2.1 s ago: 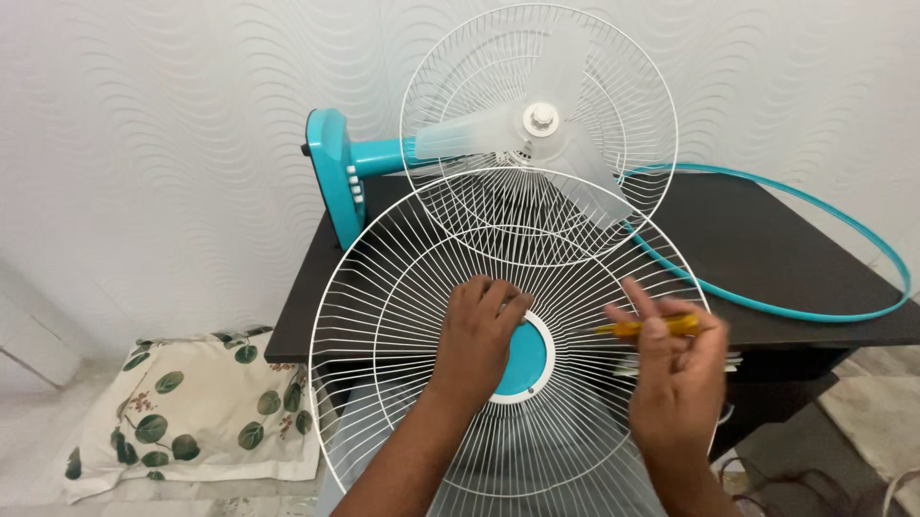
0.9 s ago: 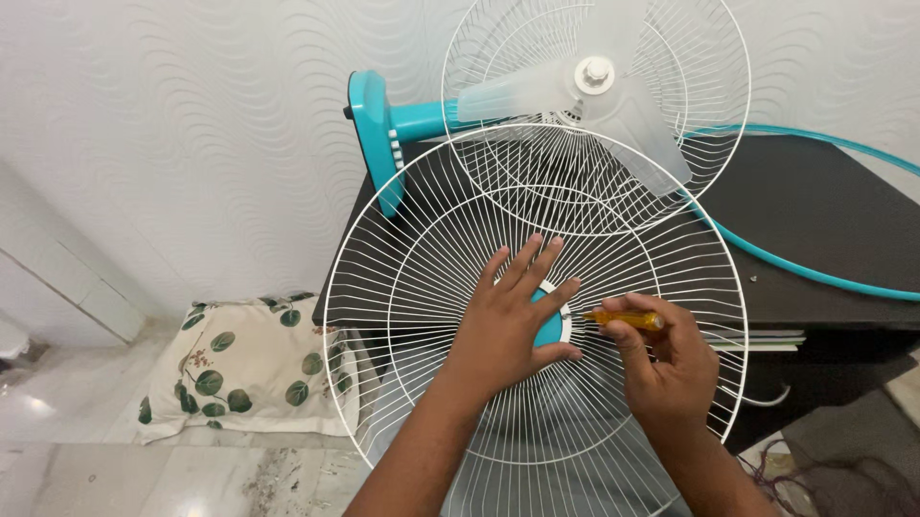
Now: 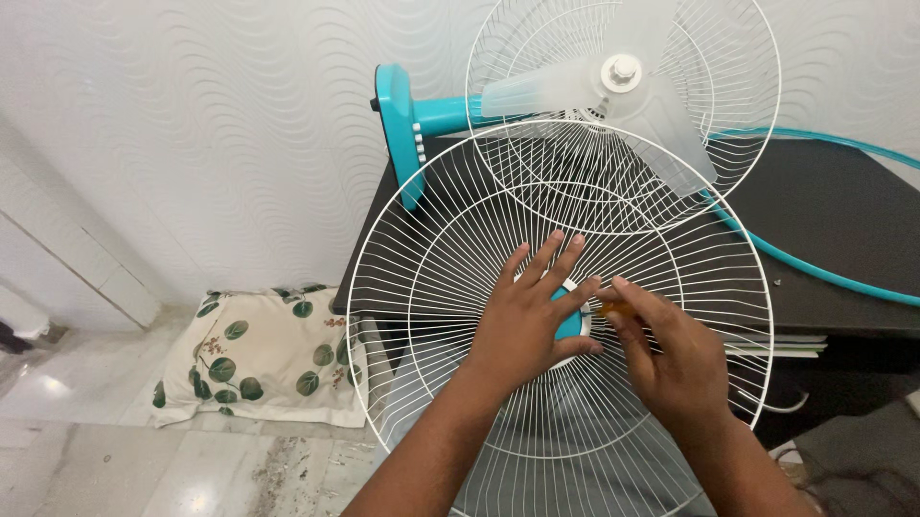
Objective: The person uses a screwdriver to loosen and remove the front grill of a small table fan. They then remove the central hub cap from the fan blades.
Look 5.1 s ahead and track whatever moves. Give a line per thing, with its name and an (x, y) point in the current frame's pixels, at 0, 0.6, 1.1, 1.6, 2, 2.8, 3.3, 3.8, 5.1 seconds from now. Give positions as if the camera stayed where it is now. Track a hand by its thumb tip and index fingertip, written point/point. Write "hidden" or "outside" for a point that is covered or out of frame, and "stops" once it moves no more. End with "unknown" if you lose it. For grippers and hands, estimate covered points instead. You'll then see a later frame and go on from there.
white wire front fan grill with teal cap: (548, 320) (548, 320) (559, 317) (564, 319) (561, 323) (554, 331) (556, 329) (555, 328) (562, 332)
yellow-handled screwdriver: (615, 309) (603, 308) (613, 289) (607, 288) (608, 286) (609, 285) (619, 292) (646, 310) (639, 308)
small metal screw: (586, 310) (584, 308) hidden hidden hidden (592, 301) (595, 307) (602, 305) (601, 295)
left hand: (600, 357)/(599, 280) (600, 354)/(598, 281) (618, 329)/(591, 262) (611, 314)/(583, 273) (593, 305)/(587, 280) (581, 312)/(586, 301) (582, 310)/(589, 299) (585, 311)/(586, 299) (580, 285)/(585, 278)
right hand: (610, 318)/(621, 275) (604, 315)/(604, 285) (617, 293)/(624, 265) (603, 292)/(609, 268) (614, 294)/(610, 268) (622, 285)/(620, 261) (632, 289)/(630, 261) (612, 306)/(619, 298) (606, 296)/(611, 285)

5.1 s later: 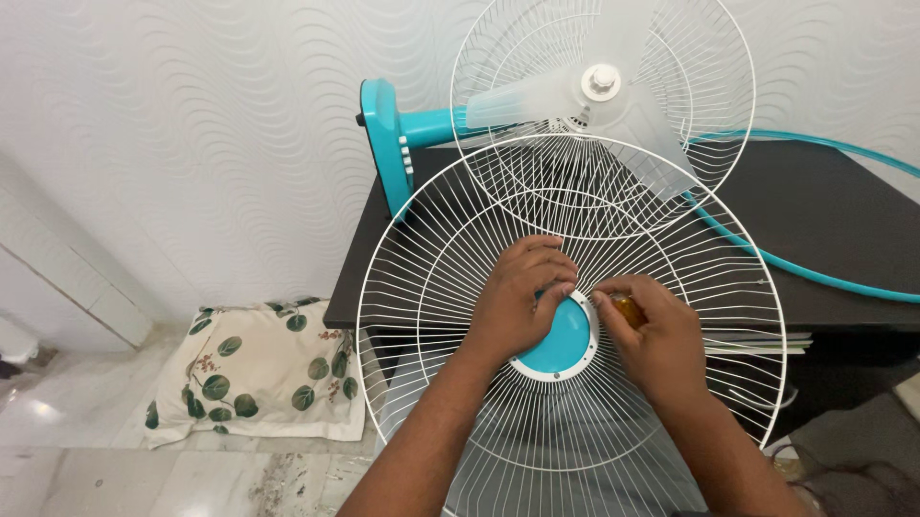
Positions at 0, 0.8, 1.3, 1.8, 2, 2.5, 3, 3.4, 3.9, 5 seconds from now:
white wire front fan grill with teal cap: (552, 335) (549, 336) (552, 337) (546, 338) (552, 337) (565, 308) (558, 331) (555, 328) (560, 331) (562, 332)
yellow-handled screwdriver: (627, 309) (825, 283) (806, 277) (874, 279) (841, 284) (665, 295) (649, 292) (639, 298) (634, 303) (631, 284)
small metal screw: (556, 375) (556, 375) (556, 375) (549, 377) (558, 377) (608, 300) (590, 300) (587, 297) stops
left hand: (569, 288)/(572, 280) (575, 299)/(572, 288) (580, 303)/(576, 291) (577, 315)/(585, 288) (579, 314)/(587, 281) (541, 280)/(524, 251) (572, 304)/(585, 271) (589, 327)/(587, 274) (594, 322)/(579, 269) (596, 320)/(577, 267)
right hand: (594, 298)/(599, 287) (786, 287)/(796, 278) (778, 283)/(782, 274) (868, 258)/(854, 230) (846, 261)/(830, 228) (676, 279)/(667, 273) (663, 284)/(658, 284) (641, 294)/(647, 288) (632, 301)/(647, 296) (609, 291)/(641, 293)

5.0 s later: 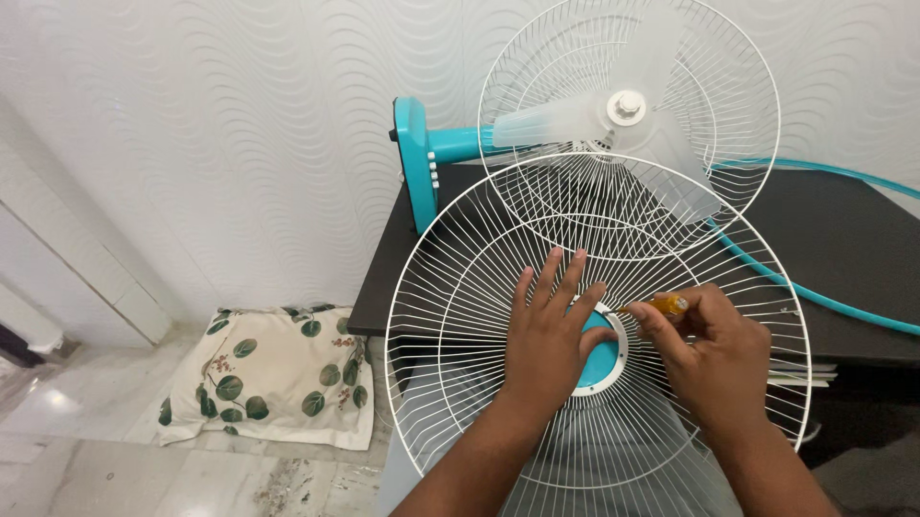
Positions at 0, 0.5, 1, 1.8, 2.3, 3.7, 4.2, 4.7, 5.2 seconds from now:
yellow-handled screwdriver: (655, 306) (654, 306) (645, 296) (652, 298) (639, 300) (654, 291) (621, 301) (637, 305) (643, 306)
left hand: (618, 340)/(601, 286) (617, 339)/(603, 286) (615, 340)/(604, 286) (617, 340)/(603, 286) (616, 338)/(605, 285) (616, 339)/(605, 287) (610, 334)/(604, 287) (606, 320)/(612, 281) (600, 318)/(615, 301)
right hand: (634, 312)/(665, 316) (629, 312)/(654, 307) (626, 312)/(641, 281) (630, 303)/(653, 274) (617, 302)/(635, 272) (626, 297)/(650, 265) (605, 313)/(606, 275) (615, 316)/(617, 281) (620, 310)/(641, 284)

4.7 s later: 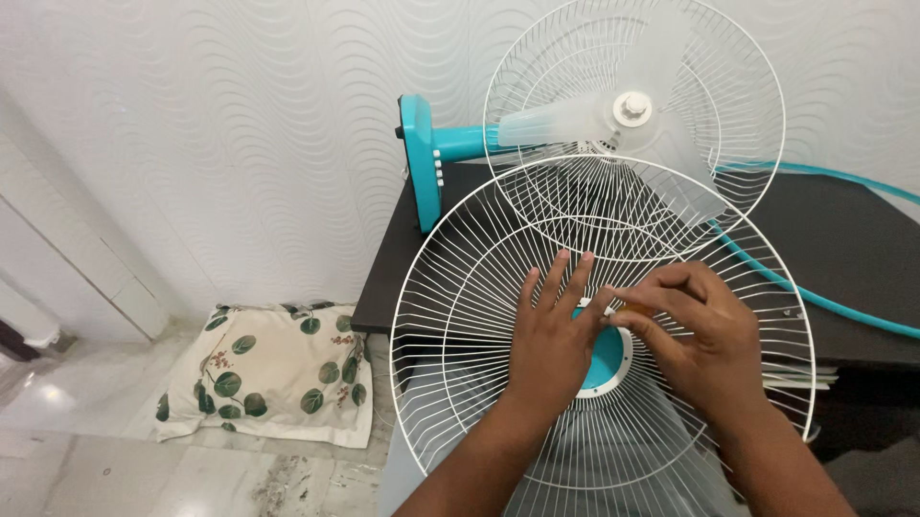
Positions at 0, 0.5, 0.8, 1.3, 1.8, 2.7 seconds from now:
yellow-handled screwdriver: (635, 307) (641, 308) (631, 304) (639, 305) (636, 307) (719, 327)
left hand: (603, 323)/(610, 284) (597, 321)/(613, 304) (606, 322)/(610, 311) (606, 323)/(607, 306) (605, 322)/(604, 312) (606, 327)/(611, 316)
right hand: (614, 318)/(615, 284) (618, 312)/(640, 287) (634, 301)/(641, 278) (641, 309)/(657, 282) (636, 322)/(645, 296) (726, 293)/(715, 268)

